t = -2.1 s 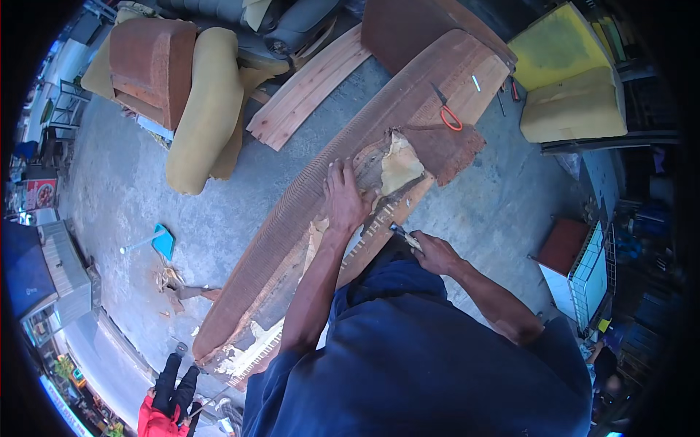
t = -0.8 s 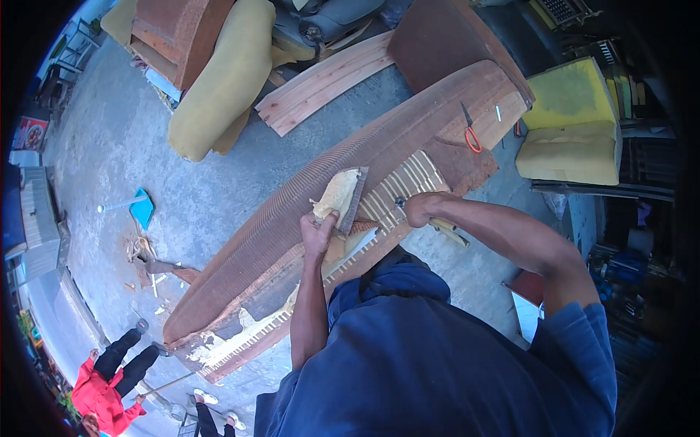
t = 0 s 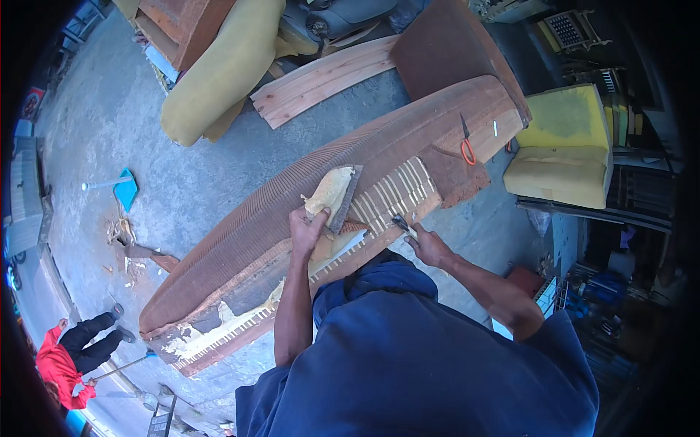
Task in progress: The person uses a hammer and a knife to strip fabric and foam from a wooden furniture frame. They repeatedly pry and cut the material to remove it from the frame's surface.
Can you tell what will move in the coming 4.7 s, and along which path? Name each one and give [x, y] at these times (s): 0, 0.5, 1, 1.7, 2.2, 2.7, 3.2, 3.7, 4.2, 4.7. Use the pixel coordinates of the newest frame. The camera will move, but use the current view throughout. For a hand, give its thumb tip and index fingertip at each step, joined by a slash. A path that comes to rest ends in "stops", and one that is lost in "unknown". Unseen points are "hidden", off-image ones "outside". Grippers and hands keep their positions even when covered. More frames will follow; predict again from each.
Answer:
long-handled pincers with cream grips: [412, 233] [418, 230] [406, 231] [423, 228] [417, 237] [422, 223] [419, 234] [404, 247] stops
strip of brown fabric with yellow foam: [334, 194] [333, 193] [331, 192] [333, 191] [331, 192] [336, 192] [332, 191] [345, 173] [342, 215] [350, 212]
left hand: [326, 211]/[329, 209] [324, 208]/[328, 208] [324, 208]/[327, 207] [327, 206]/[328, 203] [324, 206]/[326, 205] [330, 206]/[329, 202] [326, 204]/[328, 204] [353, 197]/[349, 206] [325, 220]/[335, 206] [331, 222]/[347, 206]
right hand: [407, 236]/[413, 228] [411, 224]/[414, 229] [403, 238]/[408, 222] [406, 228]/[412, 229] [413, 241]/[414, 233] [408, 216]/[415, 221] [407, 228]/[413, 228] [402, 253]/[396, 248] [387, 243]/[392, 246] [383, 241]/[381, 240]

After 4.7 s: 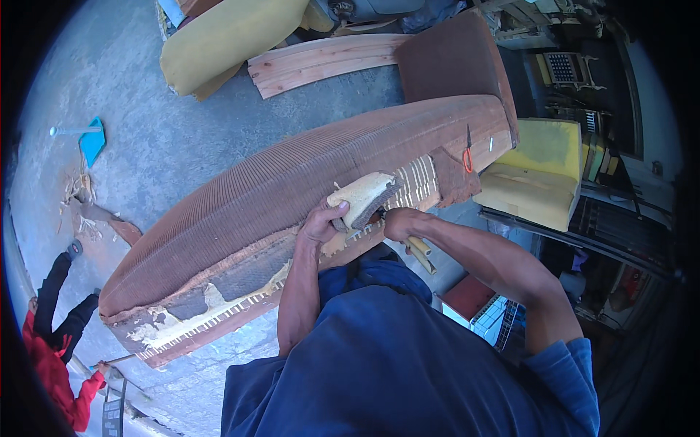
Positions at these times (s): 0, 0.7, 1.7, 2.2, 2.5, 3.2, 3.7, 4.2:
long-handled pincers with cream grips: [409, 240] [405, 243] [404, 238] [406, 242] [410, 251] [405, 249] [407, 253] [395, 243]
strip of brown fabric with yellow foam: [362, 198] [357, 199] [351, 194] [358, 199] [358, 200] [371, 212] [361, 204] [357, 220]
left hand: [344, 205]/[357, 192] [339, 203]/[353, 191] [333, 198]/[350, 187] [336, 202]/[355, 194] [336, 205]/[353, 196] [346, 214]/[358, 202] [349, 212]/[362, 202] [340, 219]/[353, 211]
right hand: [395, 232]/[387, 230] [391, 238]/[392, 239] [412, 252]/[405, 245] [390, 241]/[391, 241] [396, 245]/[393, 245] [403, 249]/[399, 246] [393, 246]/[386, 241] [397, 252]/[396, 239]

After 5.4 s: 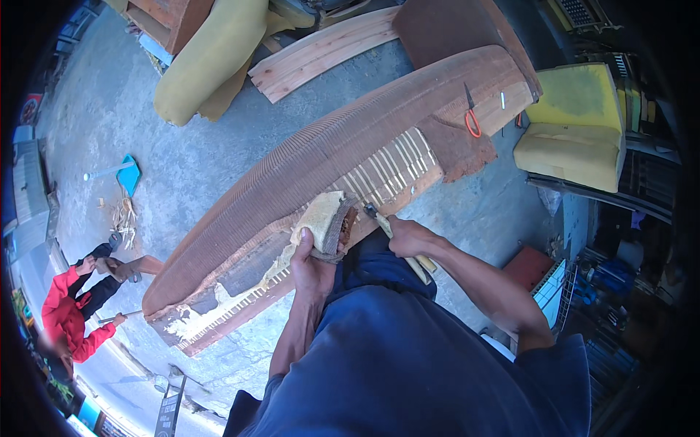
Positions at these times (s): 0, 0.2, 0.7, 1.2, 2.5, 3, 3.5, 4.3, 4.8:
long-handled pincers with cream grips: [393, 234] [397, 237] [403, 230] [400, 229] [380, 241] [382, 244] [386, 237] [374, 236] [415, 148]
strip of brown fabric with yellow foam: [326, 223] [328, 222] [325, 217] [327, 230] [323, 239] [327, 238] [310, 247] [312, 251] [251, 223]
left hand: [303, 227]/[324, 215] [305, 229]/[324, 215] [301, 223]/[321, 210] [306, 228]/[321, 219] [305, 234]/[320, 224] [305, 235]/[322, 222] [281, 245]/[299, 230] [288, 254]/[300, 241] [241, 225]/[243, 225]
right hand: [399, 244]/[395, 221] [383, 228]/[388, 224] [391, 230]/[395, 223] [399, 239]/[398, 215] [378, 241]/[380, 225] [369, 233]/[374, 232] [385, 237]/[390, 217] [388, 247]/[378, 220] [417, 163]/[423, 135]

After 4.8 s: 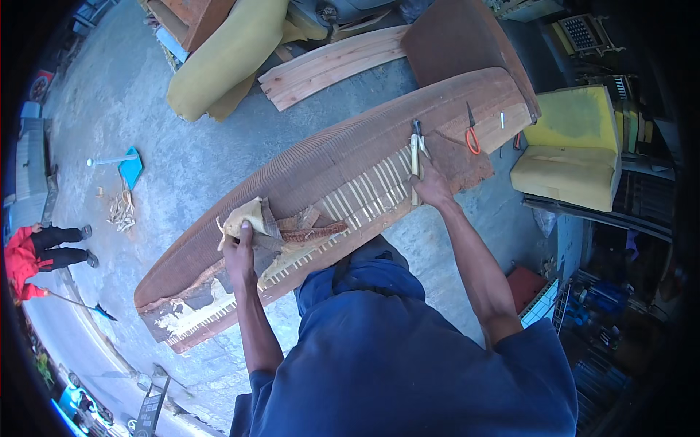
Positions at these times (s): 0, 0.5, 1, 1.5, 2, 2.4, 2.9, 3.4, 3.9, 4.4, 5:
orange-handled scissors: [471, 133] [469, 125] [488, 205] [384, 238] [376, 235] [366, 232] [362, 233] [360, 247] [369, 244] [399, 242] [385, 237]
strip of brown fabric with yellow foam: [252, 224] [251, 229] [247, 233] [247, 233] [247, 233] [247, 233] [278, 164] [327, 167] [327, 162] [331, 168] [329, 161]
left hand: [244, 222]/[245, 223] [355, 210]/[348, 203] [446, 131]/[461, 108] [324, 223]/[319, 205] [311, 230]/[314, 214] [315, 231]/[316, 214] [324, 190]/[331, 185] [332, 200]/[327, 159] [318, 187]/[308, 183] [343, 231]/[342, 221] [328, 222]/[322, 218]
right hand: [417, 175]/[424, 149] [461, 133]/[472, 128] [480, 210]/[476, 203] [376, 241]/[374, 245] [372, 239]/[371, 244] [366, 237]/[365, 240] [360, 247]/[363, 240] [360, 251]/[358, 253] [370, 243]/[365, 247] [394, 241]/[388, 242] [383, 236]/[378, 237]

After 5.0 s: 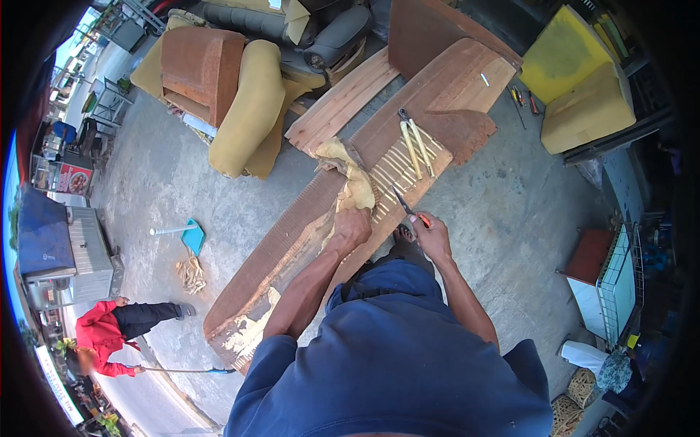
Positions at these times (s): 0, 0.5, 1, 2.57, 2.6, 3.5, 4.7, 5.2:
orange-handled scissors: [411, 213] [392, 235] [397, 231] [388, 243] [388, 245] [391, 238] [393, 232] [388, 233]
left hand: [364, 221]/[359, 220] [238, 329]/[228, 324] [341, 223]/[330, 218] [335, 211]/[326, 209] [336, 211]/[327, 209] [336, 209]/[326, 208] [339, 216]/[329, 217] [335, 210]/[325, 209]
right hand: [412, 216]/[410, 220] [396, 236]/[397, 241] [401, 237]/[400, 241] [391, 246]/[391, 252] [391, 246]/[391, 253] [393, 243]/[394, 246] [398, 235]/[401, 242] [389, 232]/[393, 229]

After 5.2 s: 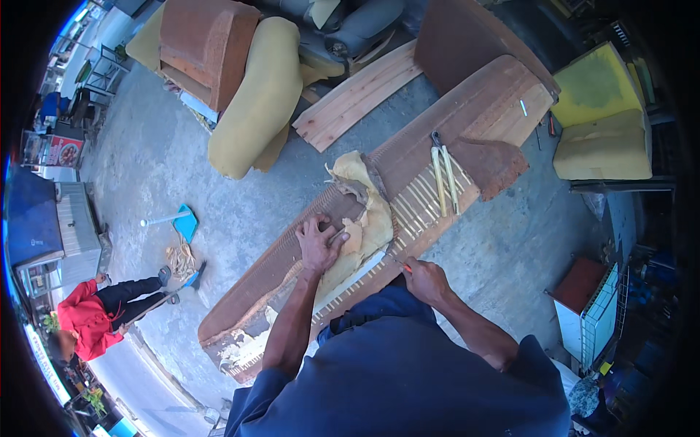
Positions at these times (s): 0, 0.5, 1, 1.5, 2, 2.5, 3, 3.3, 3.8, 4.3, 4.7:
orange-handled scissors: [402, 265] [446, 266] [448, 269] [419, 272] [407, 263] [408, 265] [414, 265] [415, 266] [408, 265] stops
strip of brown fabric with yellow foam: [363, 188] [365, 202] [373, 204] [355, 202] [364, 196] stops
left hand: [348, 234]/[337, 230] [384, 282]/[383, 273] [412, 279]/[414, 267] [341, 220]/[347, 212] [367, 232]/[365, 216] [359, 224]/[357, 213] [355, 223]/[354, 214] [354, 222]/[353, 213] [350, 221]/[348, 213] [349, 220]/[347, 212] [354, 217]/[351, 209]
right hand: [403, 265]/[407, 261] [446, 271]/[448, 271] [449, 275]/[450, 274] [424, 278]/[422, 280] [410, 266]/[409, 272] [409, 264]/[410, 270] [416, 269]/[416, 276] [416, 267]/[417, 274] [410, 267]/[414, 267] [406, 276]/[409, 274] [409, 272]/[412, 273]

